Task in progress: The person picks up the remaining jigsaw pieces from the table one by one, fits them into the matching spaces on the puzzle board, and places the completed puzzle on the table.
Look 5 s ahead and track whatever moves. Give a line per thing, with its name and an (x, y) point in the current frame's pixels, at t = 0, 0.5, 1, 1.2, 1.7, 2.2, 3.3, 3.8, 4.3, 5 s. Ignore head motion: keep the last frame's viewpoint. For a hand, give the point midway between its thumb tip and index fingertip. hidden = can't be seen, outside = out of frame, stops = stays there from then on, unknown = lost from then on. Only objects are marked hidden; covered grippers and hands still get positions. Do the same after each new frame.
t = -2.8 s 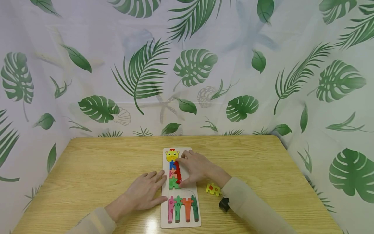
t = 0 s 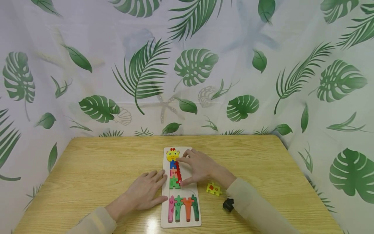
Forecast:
right hand: (184, 167) (188, 166) (196, 167) (198, 168) (207, 173) (212, 179) (216, 185) stops

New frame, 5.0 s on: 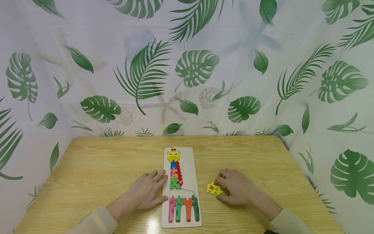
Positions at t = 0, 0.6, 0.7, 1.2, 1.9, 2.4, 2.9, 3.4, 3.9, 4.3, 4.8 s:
yellow puzzle piece with red spot: (214, 189) (214, 188) (214, 188) (213, 189) (209, 189) (206, 189) (201, 190) (196, 190) (191, 190) (188, 190) (184, 189)
right hand: (219, 185) (219, 184) (219, 184) (218, 184) (215, 184) (211, 184) (208, 185) (204, 185) (199, 186) (196, 185) (192, 185)

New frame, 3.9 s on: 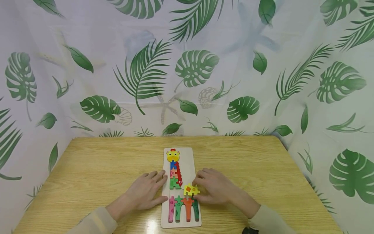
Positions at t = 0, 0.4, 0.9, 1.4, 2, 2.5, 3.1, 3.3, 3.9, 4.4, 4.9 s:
yellow puzzle piece with red spot: (191, 190) (188, 190) (184, 189) (181, 191) (177, 191) stops
right hand: (199, 186) (196, 185) (192, 185) (189, 186) (186, 186) stops

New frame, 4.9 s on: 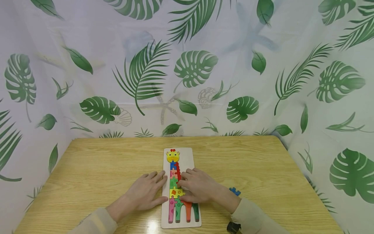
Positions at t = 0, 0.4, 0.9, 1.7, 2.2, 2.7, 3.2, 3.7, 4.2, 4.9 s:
right hand: (185, 186) (185, 187) (187, 186) (197, 187) (204, 186) (212, 184) (219, 183) (225, 184) (228, 187) (231, 188)

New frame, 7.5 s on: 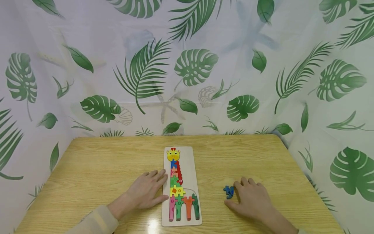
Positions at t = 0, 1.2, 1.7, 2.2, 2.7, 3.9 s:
right hand: (232, 189) (225, 188) stops

